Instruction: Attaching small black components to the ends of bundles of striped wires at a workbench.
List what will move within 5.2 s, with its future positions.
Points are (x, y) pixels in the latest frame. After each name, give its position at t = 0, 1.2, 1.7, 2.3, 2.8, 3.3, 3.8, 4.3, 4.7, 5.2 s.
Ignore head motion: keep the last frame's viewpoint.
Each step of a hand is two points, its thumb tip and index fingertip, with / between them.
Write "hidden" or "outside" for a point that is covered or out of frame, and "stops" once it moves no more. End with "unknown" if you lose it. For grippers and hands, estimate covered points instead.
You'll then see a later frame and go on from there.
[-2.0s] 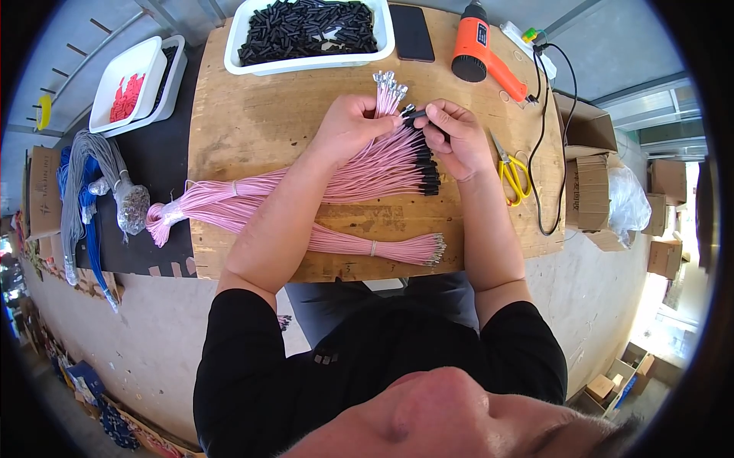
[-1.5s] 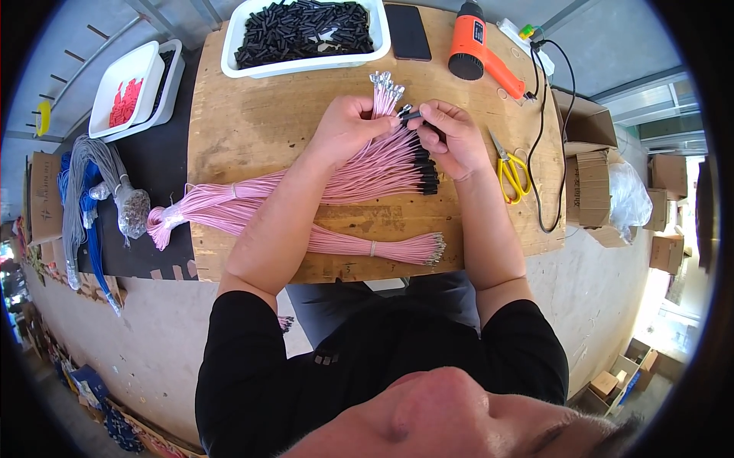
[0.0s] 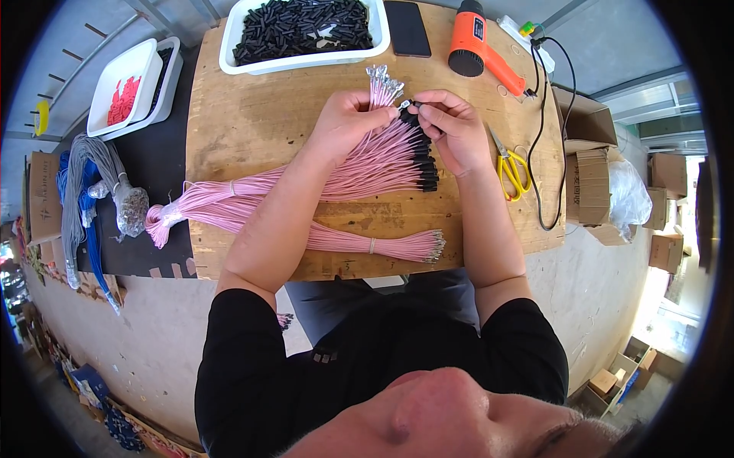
right hand: (427, 107)/(419, 98) (422, 110)/(421, 98) (427, 102)/(426, 98) (429, 99)/(420, 105) (427, 101)/(416, 107) (434, 106)/(433, 103) (419, 120)/(420, 113) (416, 120)/(411, 104) stops

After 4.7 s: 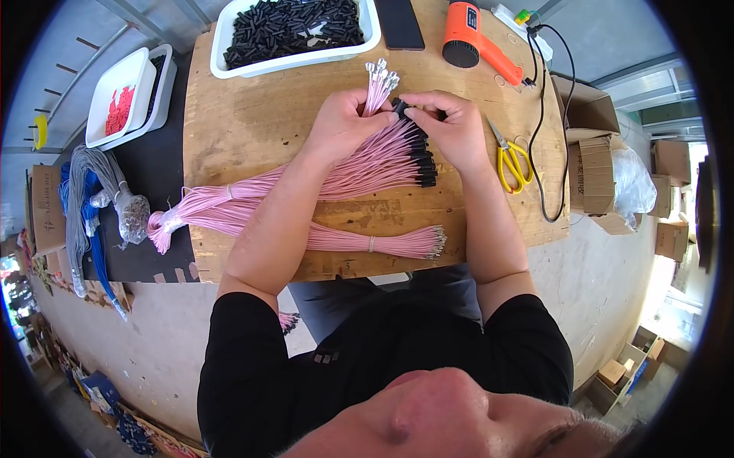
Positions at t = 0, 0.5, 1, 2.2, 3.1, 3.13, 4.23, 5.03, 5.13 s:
small black sleeve: hidden hidden hidden hidden hidden hidden (440, 78) (412, 96) (410, 96)
left hand: (393, 118)/(387, 116) (392, 118)/(390, 115) (392, 116)/(390, 110) (386, 105)/(389, 98) (391, 116)/(389, 113) (392, 114)/(390, 113) (368, 99)/(367, 98) (384, 106)/(385, 105) (385, 106)/(386, 106)
right hand: (413, 115)/(405, 98) (410, 116)/(403, 96) (406, 118)/(403, 94) (444, 88)/(438, 84) (413, 101)/(414, 102) (417, 99)/(416, 101) (441, 80)/(434, 69) (420, 101)/(418, 90) (418, 102)/(415, 92)

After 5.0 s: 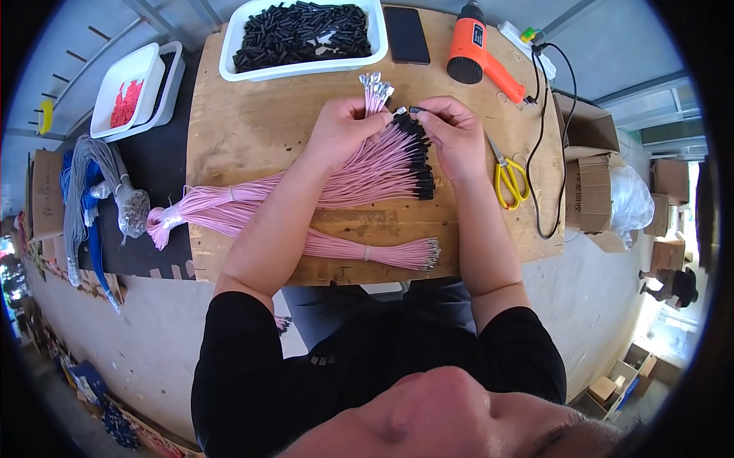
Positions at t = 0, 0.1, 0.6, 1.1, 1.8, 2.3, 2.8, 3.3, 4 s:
right hand: (423, 115)/(421, 104) (420, 116)/(419, 106) (422, 119)/(421, 107) (422, 121)/(421, 109) (434, 109)/(427, 107) (429, 112)/(420, 115) (443, 99)/(434, 97) (417, 117)/(414, 110) (457, 100)/(454, 91)

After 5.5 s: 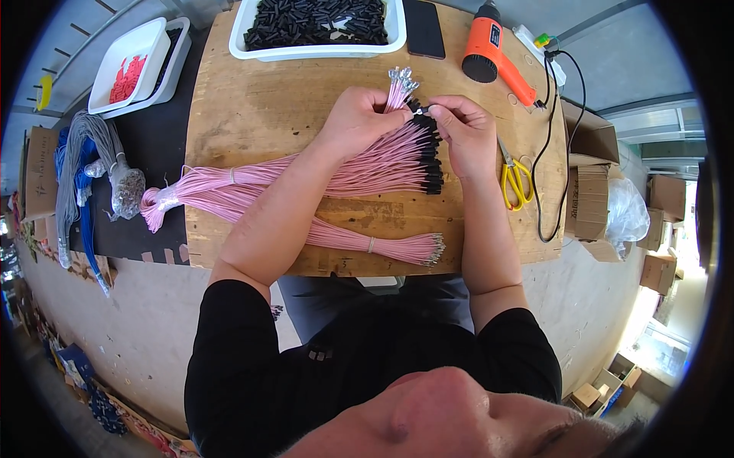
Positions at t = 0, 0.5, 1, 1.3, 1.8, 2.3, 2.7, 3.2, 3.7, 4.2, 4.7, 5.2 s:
small black sleeve: hidden hidden hidden hidden hidden hidden (464, 100) (456, 94) (427, 103) stops
left hand: (404, 116)/(402, 119) (403, 117)/(401, 115) (404, 118)/(401, 117) (404, 119)/(402, 117) (402, 110)/(400, 101) (404, 120)/(405, 112) (400, 112)/(400, 108) (399, 111)/(399, 108) (402, 108)/(402, 108) (404, 116)/(404, 113) stops
right hand: (433, 109)/(430, 100) (443, 103)/(438, 99) (446, 102)/(434, 105) (440, 104)/(429, 105) (438, 104)/(437, 94) (425, 112)/(422, 105) (466, 97)/(460, 92) (465, 97)/(460, 86) (435, 109)/(434, 100) (438, 106)/(435, 97) (435, 108)/(433, 102) (446, 101)/(433, 102)

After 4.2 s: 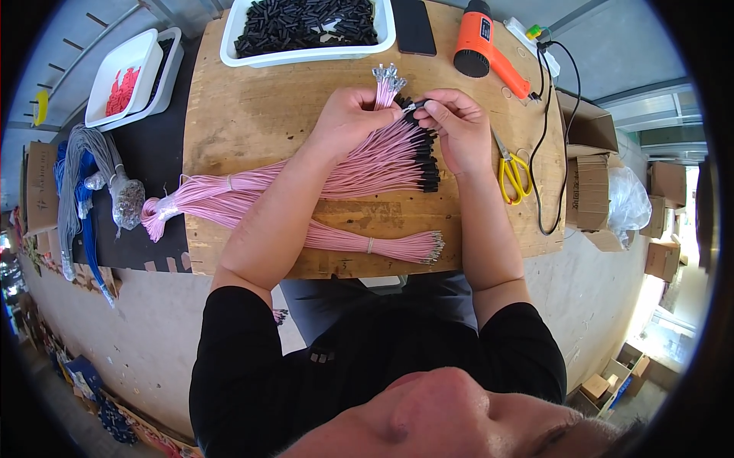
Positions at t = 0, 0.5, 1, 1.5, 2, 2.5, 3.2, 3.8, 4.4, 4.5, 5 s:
pink wire bundle with black-sleeved ends: (356, 167) (355, 167) (356, 167) (356, 167) (354, 167) (354, 166) (353, 172) (352, 173) (286, 164) stops
handful of black sleeves: hidden hidden hidden hidden hidden hidden hidden (327, 24) (296, 25) (304, 17) outside
left hand: (396, 115)/(397, 112) (398, 115)/(396, 115) (394, 117)/(394, 113) (395, 119)/(395, 116) (389, 105)/(387, 99) (388, 99)/(391, 91) (404, 112)/(409, 106) (394, 88)/(400, 89) (402, 87)/(403, 87) (397, 86)/(398, 86) (395, 83)/(398, 85)
right hand: (430, 104)/(427, 94) (428, 105)/(425, 99) (438, 98)/(426, 100) (430, 103)/(418, 106) (436, 96)/(431, 88) (421, 111)/(417, 80) (414, 86)/(412, 77) (322, 38)/(315, 20) (292, 35)/(290, 32) (293, 22)/(290, 21) outside

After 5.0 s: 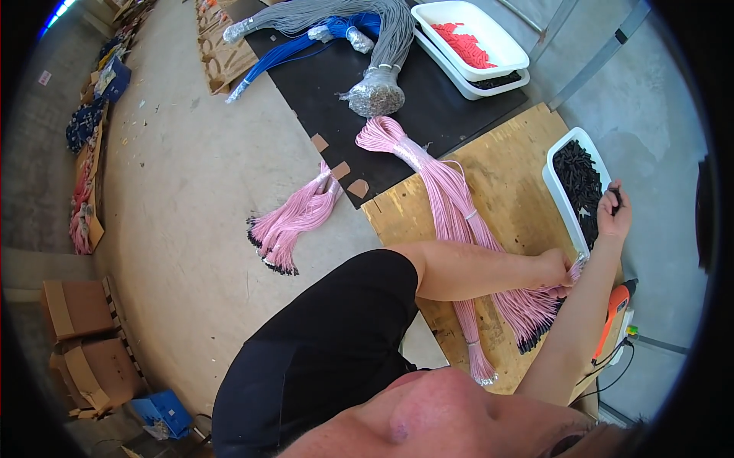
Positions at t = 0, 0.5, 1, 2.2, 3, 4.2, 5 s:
pink wire bundle with black-sleeved ends: (478, 231) (478, 238) (511, 296) stops
handful of black sleeves: (616, 200) (622, 211) (589, 311) (573, 322) (566, 328) (574, 324) (565, 326)
left hand: (572, 283)/(571, 286) (572, 291)/(573, 289) (568, 295)/(569, 292) (565, 292)/(564, 290) (565, 294)/(565, 293) (559, 297)/(558, 296) (557, 295)/(557, 295)
right hand: (617, 185)/(614, 178) (627, 198)/(625, 191) (603, 294)/(596, 288) (586, 314)/(585, 305) (576, 311)/(579, 304) stops

